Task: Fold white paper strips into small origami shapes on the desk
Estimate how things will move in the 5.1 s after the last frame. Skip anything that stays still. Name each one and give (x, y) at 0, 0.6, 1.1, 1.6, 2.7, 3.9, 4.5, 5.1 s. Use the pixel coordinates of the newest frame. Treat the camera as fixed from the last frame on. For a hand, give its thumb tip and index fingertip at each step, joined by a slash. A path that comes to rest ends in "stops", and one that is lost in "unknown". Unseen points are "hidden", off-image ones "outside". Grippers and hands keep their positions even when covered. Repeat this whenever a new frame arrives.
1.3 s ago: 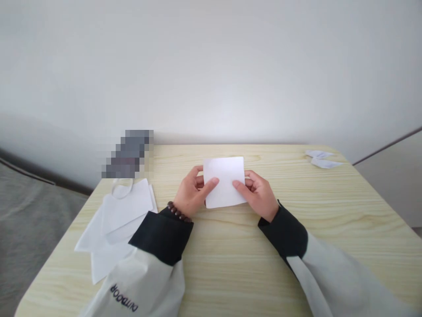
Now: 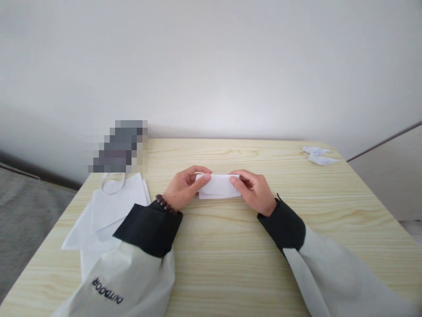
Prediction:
left hand: (214, 177)/(212, 176) (213, 182)/(210, 174) (211, 174)/(210, 175) (221, 200)/(213, 164) (204, 168)/(213, 170) (214, 178)/(213, 177) stops
right hand: (231, 179)/(228, 180) (234, 176)/(231, 168) (233, 181)/(230, 167) (234, 181)/(230, 177) (243, 182)/(223, 181) (229, 189)/(228, 175) (225, 197)/(225, 176) (227, 185)/(226, 180)

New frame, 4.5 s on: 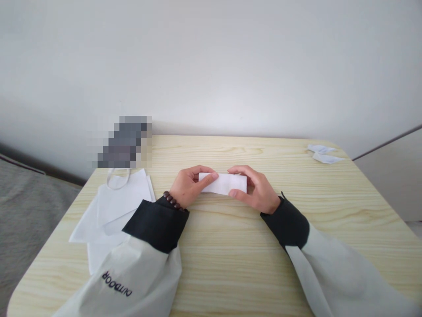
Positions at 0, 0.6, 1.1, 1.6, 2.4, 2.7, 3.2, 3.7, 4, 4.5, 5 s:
small white paper sheet: (223, 183) (222, 184) (222, 184) (222, 183) (221, 186) (220, 190) (222, 192) (225, 192) (231, 192) (224, 196) (222, 191)
left hand: (218, 175)/(215, 175) (219, 177)/(215, 178) (218, 176)/(215, 179) (216, 178)/(216, 177) (220, 179)/(217, 181) (221, 181)/(220, 184) (221, 185)/(221, 187) (214, 185)/(215, 186) (211, 184)/(212, 186) (223, 187)/(222, 191) (218, 182)/(216, 185)
right hand: (228, 195)/(229, 174) (231, 182)/(229, 178) (230, 184)/(229, 176) (231, 183)/(229, 174) (229, 184)/(227, 177) (225, 185)/(222, 183) (226, 186)/(224, 189) (231, 185)/(230, 189) (236, 183)/(234, 187) (227, 188)/(226, 192) (242, 185)/(244, 191)

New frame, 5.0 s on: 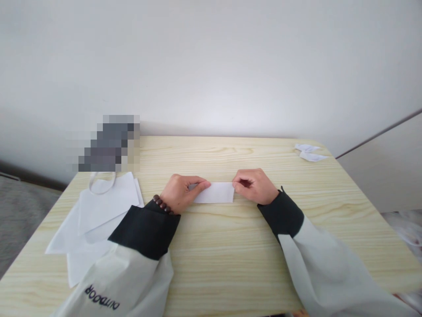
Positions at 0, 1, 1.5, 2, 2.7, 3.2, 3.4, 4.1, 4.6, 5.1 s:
small white paper sheet: (214, 192) (215, 187) (213, 187) (212, 187) (211, 188) (213, 187) (213, 188) (210, 193) (208, 194) (205, 191)
left hand: (210, 183)/(208, 187) (210, 188)/(216, 180) (207, 187)/(214, 181) (205, 185)/(213, 178) (203, 186)/(215, 180) (204, 186)/(214, 180) (207, 186)/(214, 180) (213, 183)/(208, 180) (212, 182)/(213, 184) (207, 178)/(206, 184)
right hand: (234, 185)/(236, 191) (224, 183)/(216, 181) (227, 188)/(215, 185) (227, 189)/(215, 186) (228, 189)/(215, 186) (232, 187)/(219, 188) (230, 187)/(221, 189) (219, 182)/(216, 181) (217, 186)/(217, 188) (232, 186)/(229, 191)

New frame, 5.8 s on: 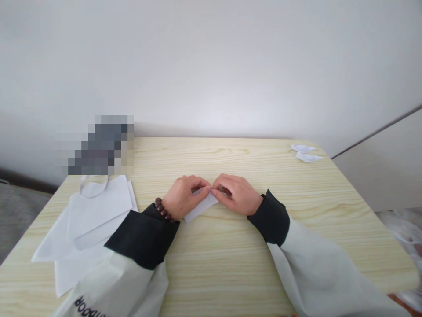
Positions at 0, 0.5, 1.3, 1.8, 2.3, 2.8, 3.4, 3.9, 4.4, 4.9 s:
small white paper sheet: (204, 203) (210, 206) (204, 204) (211, 204) (212, 198) (208, 177) (210, 171) stops
left hand: (210, 188)/(210, 191) (206, 189)/(207, 192) (208, 187)/(208, 193) (207, 186)/(208, 193) (206, 189)/(210, 187) (198, 180)/(201, 179) (210, 194)/(212, 177) (210, 194)/(213, 179) (210, 193)/(218, 180) (210, 194)/(219, 183)
right hand: (214, 192)/(215, 194) (221, 188)/(221, 192) (226, 188)/(225, 195) (223, 185)/(224, 190) (225, 178)/(224, 181) (221, 193)/(213, 186) (223, 177)/(220, 178) (222, 175)/(226, 177) stops

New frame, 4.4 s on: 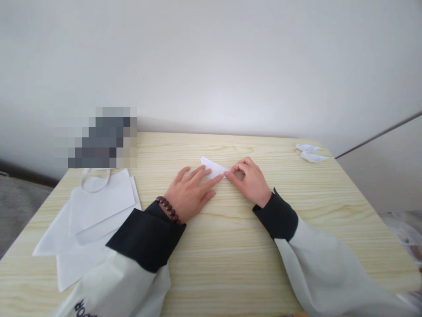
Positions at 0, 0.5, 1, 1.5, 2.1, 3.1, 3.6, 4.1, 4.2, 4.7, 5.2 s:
small white paper sheet: (214, 169) (214, 169) (214, 170) (216, 170) (215, 170) (217, 171) (217, 171) (216, 171) (216, 170) (218, 174) (215, 179)
left hand: (214, 191)/(222, 177) (214, 191)/(223, 180) (214, 191)/(222, 180) (215, 191)/(223, 179) (214, 190)/(221, 181) (213, 190)/(217, 183) (212, 190)/(218, 183) (213, 188)/(217, 184) (213, 188)/(217, 184) (213, 187)/(220, 184) (207, 180)/(208, 172)
right hand: (226, 173)/(231, 175) (226, 172)/(232, 177) (227, 172)/(232, 177) (225, 176)/(231, 171) (229, 174)/(233, 168) (225, 178)/(230, 170) (223, 178)/(229, 171) (230, 175)/(229, 169) (233, 174)/(231, 167) (222, 178)/(226, 165) (224, 177)/(221, 170)

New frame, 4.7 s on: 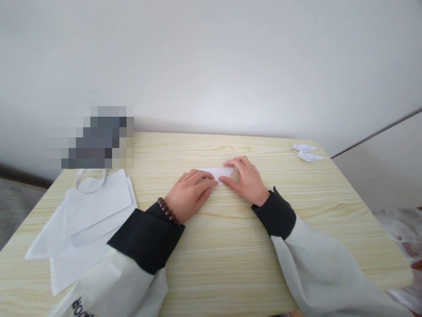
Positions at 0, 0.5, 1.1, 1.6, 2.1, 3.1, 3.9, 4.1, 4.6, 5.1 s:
small white paper sheet: (216, 174) (213, 179) (212, 179) (212, 180) (214, 181) (213, 186) (213, 186) (213, 186) (213, 185) (210, 176)
left hand: (211, 187)/(218, 184) (205, 181)/(206, 172) (205, 180)/(208, 170) (205, 181)/(208, 172) (206, 181)/(208, 173) (208, 182)/(206, 180) (194, 195)/(202, 189) (194, 194)/(202, 188) (196, 189)/(199, 191) (202, 175)/(204, 170)
right hand: (220, 178)/(224, 165) (222, 177)/(219, 170) (221, 178)/(216, 171) (221, 179)/(218, 175) (221, 180)/(216, 170) (222, 180)/(217, 180) (230, 184)/(224, 184) (228, 185)/(216, 179) (236, 185)/(226, 182) (221, 172)/(221, 169)

